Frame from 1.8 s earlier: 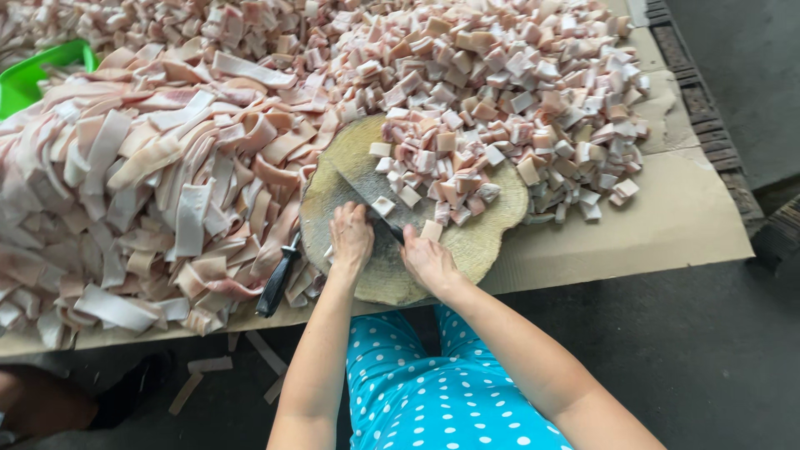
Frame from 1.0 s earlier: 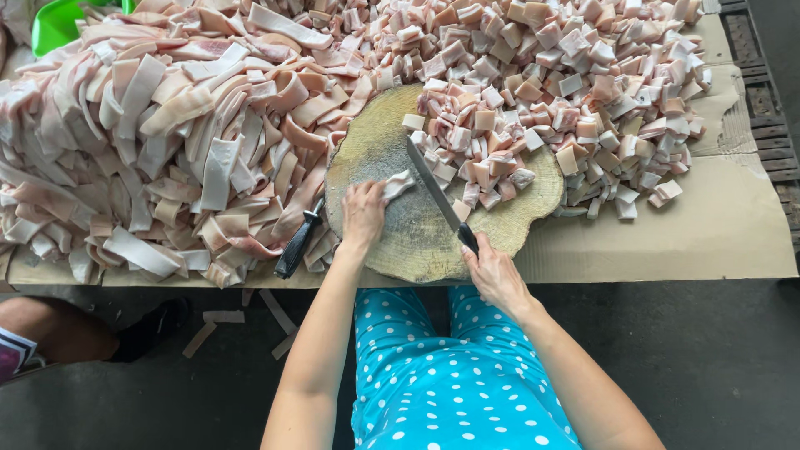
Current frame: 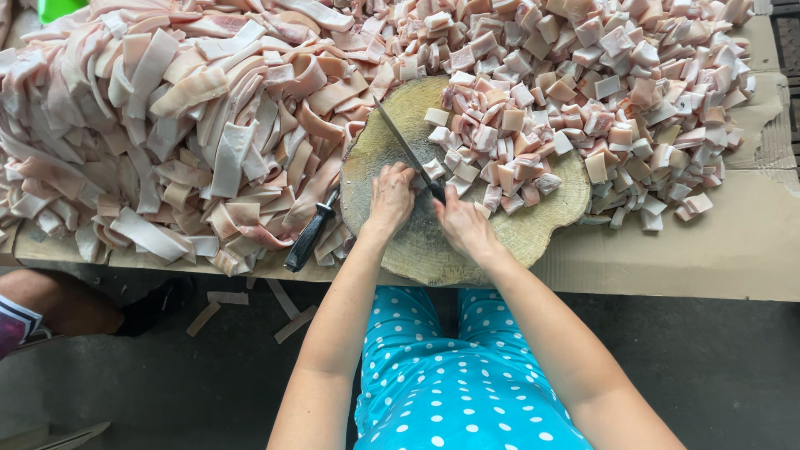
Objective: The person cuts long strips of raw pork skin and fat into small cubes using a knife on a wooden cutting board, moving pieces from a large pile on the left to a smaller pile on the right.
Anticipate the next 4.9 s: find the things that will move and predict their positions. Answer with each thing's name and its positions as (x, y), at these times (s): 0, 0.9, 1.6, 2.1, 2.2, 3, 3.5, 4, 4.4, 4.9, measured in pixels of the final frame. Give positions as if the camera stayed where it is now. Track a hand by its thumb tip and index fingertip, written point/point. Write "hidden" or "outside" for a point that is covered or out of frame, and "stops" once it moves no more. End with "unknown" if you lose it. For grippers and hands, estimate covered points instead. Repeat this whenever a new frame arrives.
black-handled kitchen knife: (412, 157) (439, 214) (405, 163) (436, 160) (437, 161) (410, 175) (432, 164) (415, 184) (453, 182) (454, 182)
short pale pork skin strip: (416, 179) (413, 182) (414, 179) (397, 187) (396, 187) (410, 178) (402, 179) hidden hidden hidden
long pinkish pork skin strip: (320, 125) (320, 125) (320, 125) (320, 125) (320, 125) (320, 125) (320, 125) (317, 120) (303, 124) (323, 122)
left hand: (415, 190)/(415, 177) (407, 191)/(403, 174) (407, 188)/(408, 179) (392, 205)/(377, 158) (390, 203)/(380, 169) (403, 187)/(405, 181) (401, 186)/(398, 169) (347, 130)/(335, 110) (308, 131)/(302, 125) (314, 103)/(324, 110)
right hand: (436, 202)/(449, 194) (466, 265)/(480, 259) (431, 208)/(444, 203) (457, 209)/(469, 205) (458, 216)/(472, 209) (435, 223)/(450, 217) (449, 203)/(457, 205) (440, 229)/(454, 225) (473, 228)/(487, 226) (471, 231)/(485, 228)

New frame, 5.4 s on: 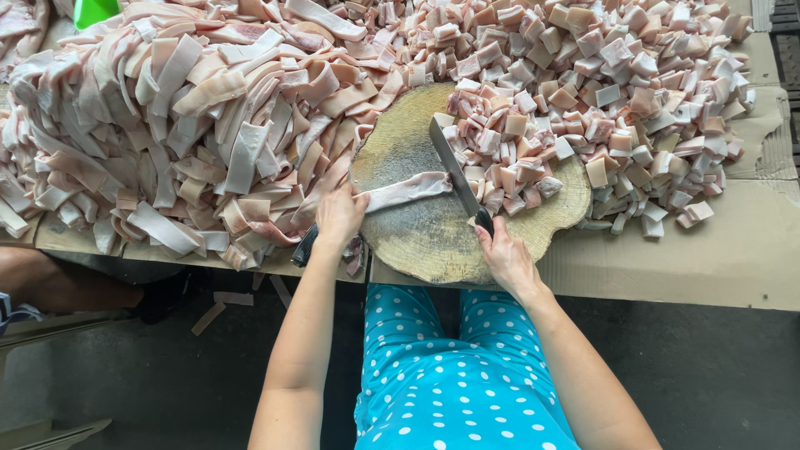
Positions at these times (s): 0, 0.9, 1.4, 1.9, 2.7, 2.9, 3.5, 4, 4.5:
black-handled kitchen knife: (460, 181) (459, 196) (426, 141) (454, 182) (430, 185) (414, 161) (427, 161) (452, 184) (430, 184)
long pinkish pork skin strip: (400, 193) (381, 188) (383, 190) (379, 191) (372, 193) (371, 196) (370, 197) (400, 172) (380, 185)
left hand: (368, 198)/(355, 195) (427, 169)/(430, 163) (432, 173)/(434, 163) (409, 163)/(418, 143) (407, 164)/(408, 166) (409, 166)/(409, 168) (410, 176)/(400, 172) (410, 168)/(402, 149) (405, 168)/(405, 169)
right hand: (478, 228)/(493, 229) (482, 250)/(497, 246) (446, 187)/(461, 181) (476, 228)/(490, 227) (453, 235)/(467, 229) (439, 212)/(453, 206) (449, 202)/(463, 198) (477, 235)/(492, 230) (457, 233)/(471, 225)

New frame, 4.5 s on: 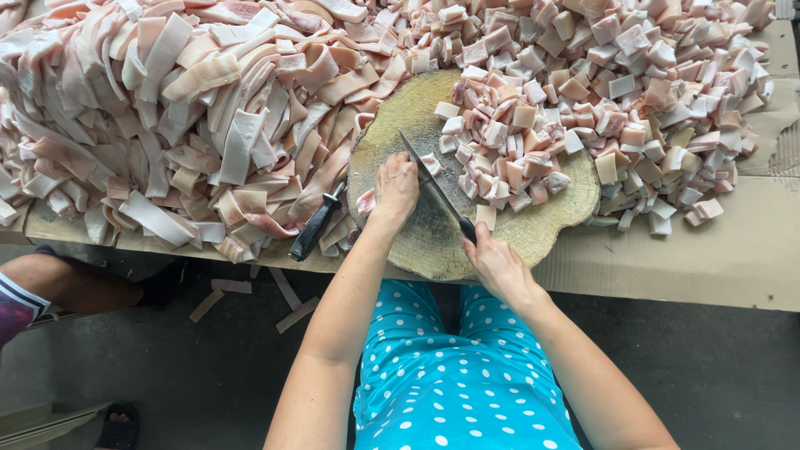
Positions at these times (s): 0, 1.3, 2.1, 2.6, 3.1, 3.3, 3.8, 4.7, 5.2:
black-handled kitchen knife: (439, 190) (432, 212) (399, 144) (482, 160) (436, 213) (436, 213) (395, 152) (430, 218) (407, 184)
long pinkish pork skin strip: (388, 190) (399, 182) (406, 171) (391, 189) (406, 180) stops
left hand: (412, 171)/(412, 172) (400, 185)/(397, 176) (412, 190)/(413, 174) (381, 197)/(372, 175) (392, 180)/(400, 172) (394, 180)/(403, 173) (397, 182)/(405, 173) (391, 178)/(391, 172) (391, 185)/(399, 175)
right hand: (465, 241)/(480, 232) (460, 261)/(476, 256) (423, 193)/(439, 186) (493, 209)/(502, 203) (462, 265)/(479, 261) (462, 266)/(478, 259) (422, 201)/(437, 195) (455, 267)/(472, 262) (433, 235)/(448, 228)

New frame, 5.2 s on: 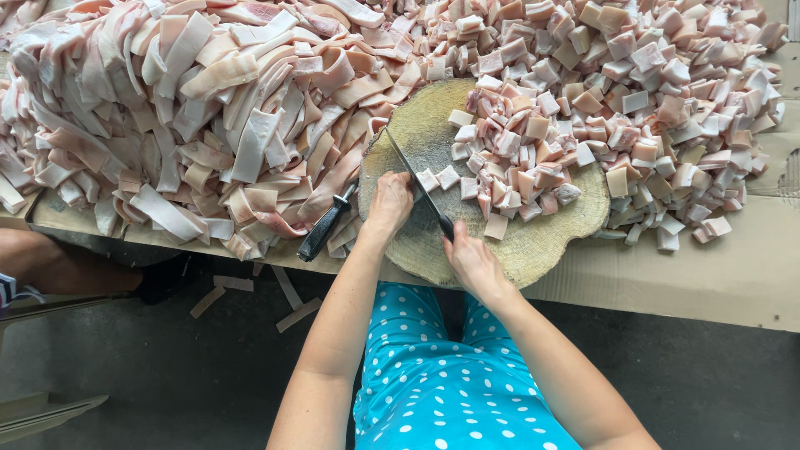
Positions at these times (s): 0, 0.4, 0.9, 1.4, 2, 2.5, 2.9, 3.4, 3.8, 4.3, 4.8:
black-handled kitchen knife: (420, 188) (400, 150) (497, 150) (439, 193) (436, 204) (472, 202) (459, 209) (443, 180) (422, 145) (463, 177) (454, 219)
long pinkish pork skin strip: (416, 186) (413, 185) (456, 147) hidden hidden hidden hidden hidden hidden hidden hidden
wide white pork fat strip: (252, 146) (252, 146) (252, 146) (259, 144) (340, 131) (425, 180) (429, 174) (435, 173) (427, 182) (426, 186) (431, 179)
left hand: (402, 188)/(411, 178) (410, 194)/(413, 186) (442, 153)/(448, 146) (270, 161)/(238, 141) (350, 128)/(349, 119) (412, 178)/(419, 165) (412, 167)/(415, 164) (411, 175)/(427, 164) (409, 185)/(424, 169) (411, 179)/(415, 169) (412, 175)/(419, 170)
right hand: (445, 239)/(459, 232) (423, 201)/(437, 192) (505, 206)/(518, 205) (464, 240)/(478, 238) (464, 245)/(477, 239) (490, 253)/(501, 247) (481, 261)/(497, 256) (467, 232)/(481, 226) (444, 192)/(458, 183) (480, 231)/(494, 219) (476, 266)/(490, 259)

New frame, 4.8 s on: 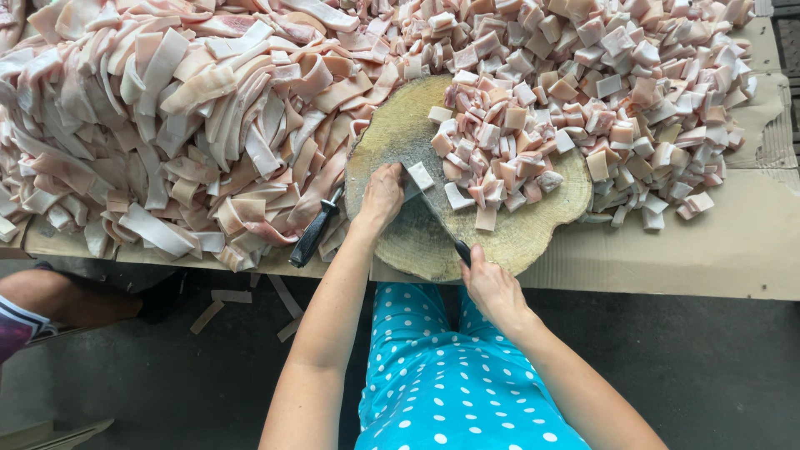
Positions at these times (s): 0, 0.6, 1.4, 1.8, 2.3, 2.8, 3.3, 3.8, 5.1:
black-handled kitchen knife: (439, 220) (399, 150) (436, 230) (415, 199) (390, 164) (428, 190) (428, 222) (405, 184) (420, 206)
wide white pork fat strip: (410, 183) (410, 186) (402, 190) (401, 194) (397, 191) (386, 195) (395, 187) stops
left hand: (395, 179)/(402, 174) (399, 187)/(407, 177) (390, 185)/(394, 183) (384, 190)/(395, 181) (384, 183)/(394, 177) (384, 189)/(376, 184) (382, 182)/(389, 177) (379, 181)/(391, 172) (400, 198)/(389, 178)
right hand: (463, 265)/(477, 258) (423, 196)/(438, 189) (460, 276)/(476, 271) (442, 246)/(456, 236) (412, 202)/(425, 193) (447, 227)/(460, 214) (454, 273)/(470, 268) (431, 230)/(446, 224) (443, 250)/(457, 249)

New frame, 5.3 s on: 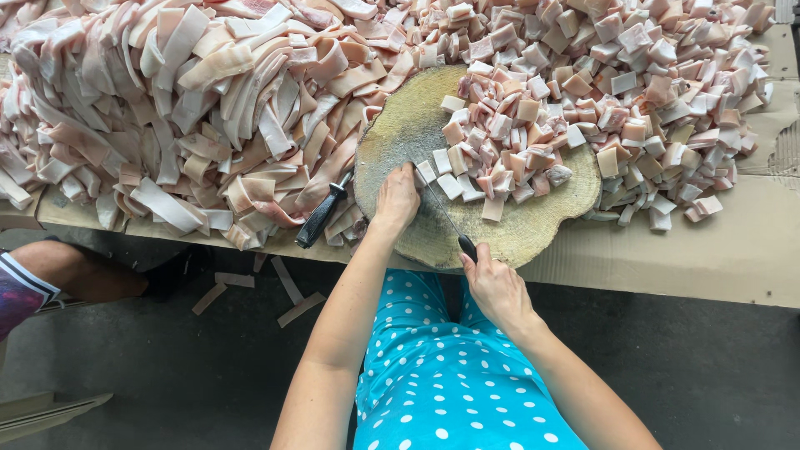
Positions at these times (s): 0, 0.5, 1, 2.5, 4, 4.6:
black-handled kitchen knife: (446, 219) (430, 189) (410, 140) (477, 167) (438, 180) (424, 165)
cream-colored pork skin strip: (216, 66) (216, 66) (216, 66) (239, 73) (418, 179) (405, 191)
left hand: (409, 186)/(409, 171) (409, 184)/(413, 179) (419, 192)/(417, 175) (266, 84)/(272, 89) (423, 184)/(426, 179) (418, 182)/(418, 164)
right hand: (463, 257)/(480, 257) (450, 237)/(465, 232) (427, 182)/(442, 181) (492, 216)/(512, 204) (457, 226)/(472, 223) (442, 206)/(456, 201)

